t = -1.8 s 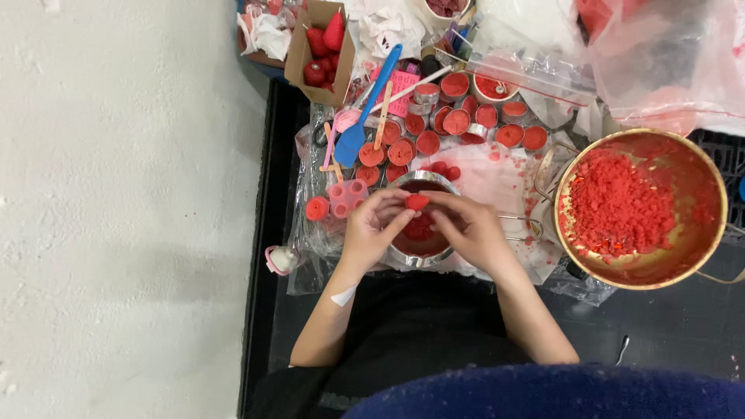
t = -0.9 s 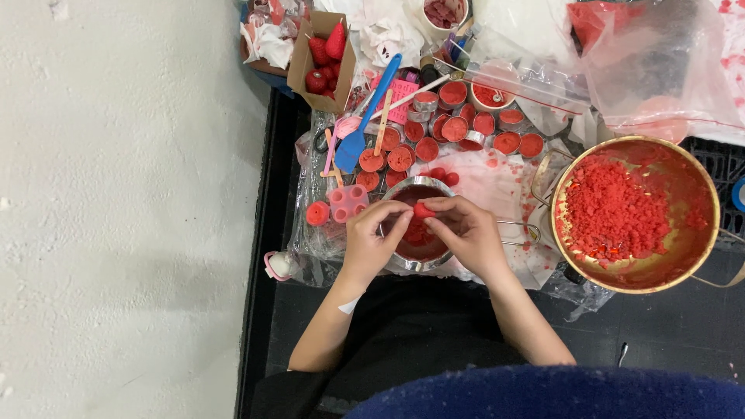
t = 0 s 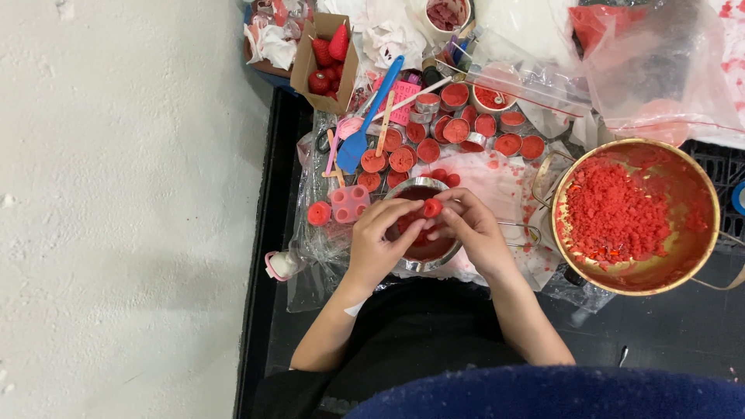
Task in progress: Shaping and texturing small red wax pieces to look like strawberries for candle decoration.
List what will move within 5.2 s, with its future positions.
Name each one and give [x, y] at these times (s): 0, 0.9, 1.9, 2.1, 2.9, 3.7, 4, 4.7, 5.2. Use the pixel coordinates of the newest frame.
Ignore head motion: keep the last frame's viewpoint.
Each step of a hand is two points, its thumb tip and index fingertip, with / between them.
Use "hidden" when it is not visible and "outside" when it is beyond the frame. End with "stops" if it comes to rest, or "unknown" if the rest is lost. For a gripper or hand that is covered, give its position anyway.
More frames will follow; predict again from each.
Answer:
black-handled scissors: [333, 139] [333, 139] [335, 126] [334, 127] hidden [456, 211] [454, 221] [447, 229] [450, 228]
small red wax strawberry: [432, 208] [412, 221] [407, 221] [409, 222] hidden [390, 197] [401, 194] stops
left hand: [421, 223]/[418, 203] [418, 230]/[413, 205] [326, 138]/[321, 137] [321, 140]/[316, 139] [402, 188]/[399, 176] [403, 200]/[387, 185] [412, 209]/[409, 175] [412, 212]/[402, 184] [407, 211]/[395, 181]
right hand: [446, 211]/[436, 198] [432, 221]/[429, 211] [411, 232]/[403, 214] [416, 230]/[406, 211] [433, 212]/[423, 172] [441, 245]/[439, 200] [446, 247]/[455, 209] [454, 251]/[450, 220] [443, 270]/[450, 228]

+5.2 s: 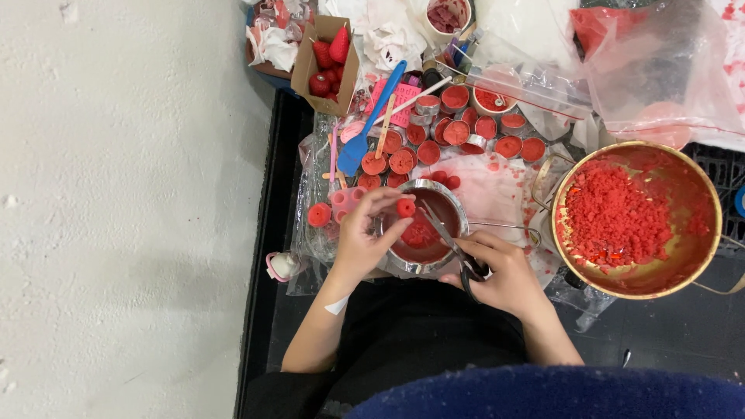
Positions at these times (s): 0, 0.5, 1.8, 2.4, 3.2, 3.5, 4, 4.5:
left hand: [408, 222]/[397, 193] [414, 227]/[397, 208] [411, 228]/[405, 208] [403, 225]/[409, 206] [413, 234]/[393, 228] [412, 233]/[387, 233] [407, 227]/[393, 216] [409, 228]/[392, 212]

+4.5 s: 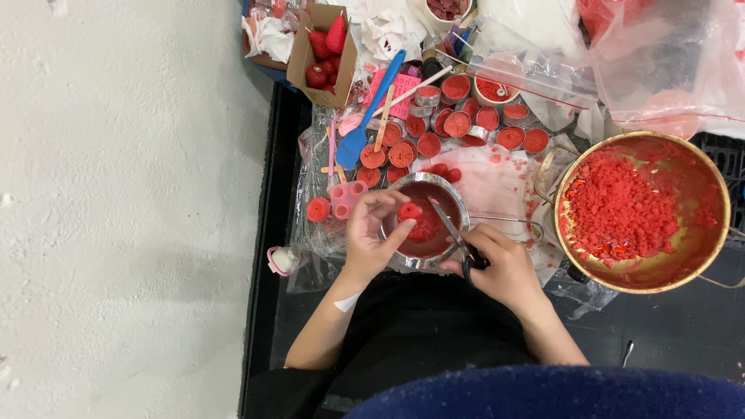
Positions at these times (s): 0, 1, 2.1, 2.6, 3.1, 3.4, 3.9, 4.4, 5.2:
small red wax strawberry: [410, 212] [400, 195] [484, 185] stops
small red wax strawberry: [453, 175] [453, 175] [458, 172] [427, 183] [421, 210] [414, 212] [407, 212] stops
left hand: [410, 223]/[394, 206] [386, 195]/[397, 178] [455, 181]/[459, 165] [420, 193]/[430, 174] [422, 224]/[421, 196] [415, 225]/[416, 200] [410, 226]/[405, 204] stops
right hand: [443, 269]/[458, 236] [442, 272]/[458, 236] [446, 279]/[458, 244] [448, 269]/[467, 237] [444, 269]/[459, 240] [447, 272]/[459, 242] [440, 281]/[450, 247] [441, 287]/[447, 252] [442, 283]/[444, 250]

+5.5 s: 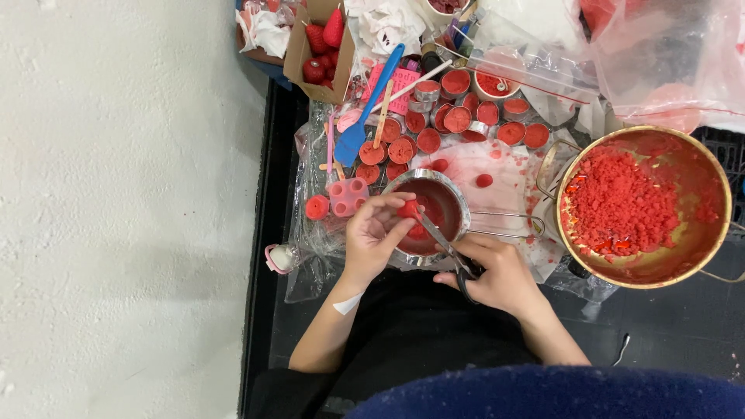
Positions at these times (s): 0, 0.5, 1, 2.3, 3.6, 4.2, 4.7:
small red wax strawberry: [409, 209] [409, 208] [407, 211] [407, 208] [399, 214] [399, 214] [482, 162]
left hand: [408, 224]/[402, 205] [410, 222]/[399, 204] [410, 225]/[402, 209] [402, 221]/[399, 197] [390, 211]/[401, 202] [391, 211]/[400, 202] [483, 170]/[487, 149]
right hand: [437, 281]/[442, 248] [439, 280]/[442, 243] [438, 280]/[448, 247] [441, 281]/[452, 247] [435, 280]/[445, 246] [435, 270]/[450, 246] [444, 281]/[461, 258]

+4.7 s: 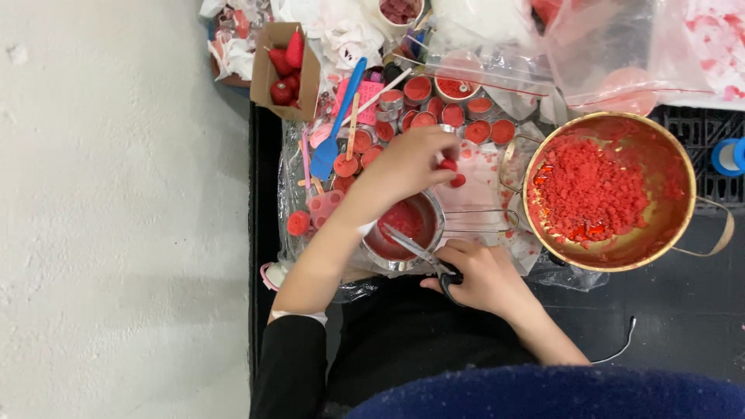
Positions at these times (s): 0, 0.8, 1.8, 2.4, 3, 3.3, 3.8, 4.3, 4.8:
small red wax strawberry: hidden hidden [395, 213] [393, 218] [391, 221] [388, 218] [386, 221] stops
left hand: [451, 175]/[451, 154] [415, 169]/[415, 153] [386, 225]/[394, 202] [388, 231]/[392, 205] [386, 229]/[387, 212] [385, 232]/[382, 208] [388, 235]/[382, 213] stops

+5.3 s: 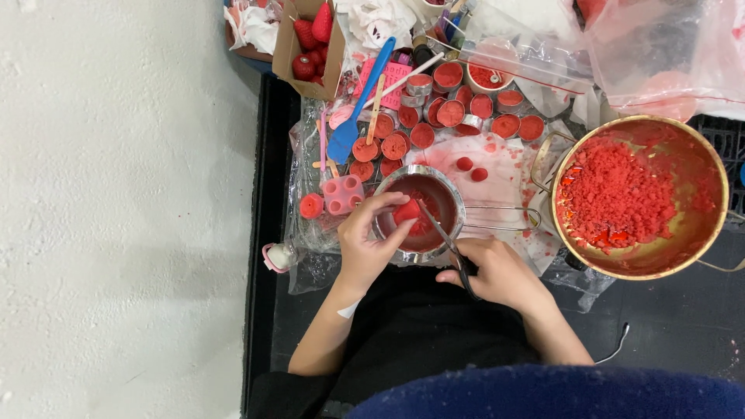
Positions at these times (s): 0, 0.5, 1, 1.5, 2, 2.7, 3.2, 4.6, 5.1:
black-handled scissors: [449, 243] [448, 244] [448, 246] [446, 248] [450, 245] [450, 243] [448, 247] [445, 258] [457, 237]
small red wax strawberry: [406, 211] [409, 208] [406, 211] [404, 210] [407, 209] [401, 200] hidden [448, 155] [448, 155]
left hand: [411, 219]/[397, 193] [410, 220]/[407, 207] [413, 219]/[392, 188] [409, 220]/[389, 184] [402, 218]/[393, 180] [395, 208]/[398, 185] [416, 165]/[424, 147] [415, 162]/[416, 145] [411, 191]/[418, 170]
right hand: [439, 280]/[468, 264] [437, 283]/[462, 265] [438, 280]/[462, 265] [438, 291]/[461, 268] [441, 290]/[466, 270] [440, 283]/[463, 263] [440, 288]/[472, 265] [438, 298]/[458, 269] [441, 280]/[470, 256]

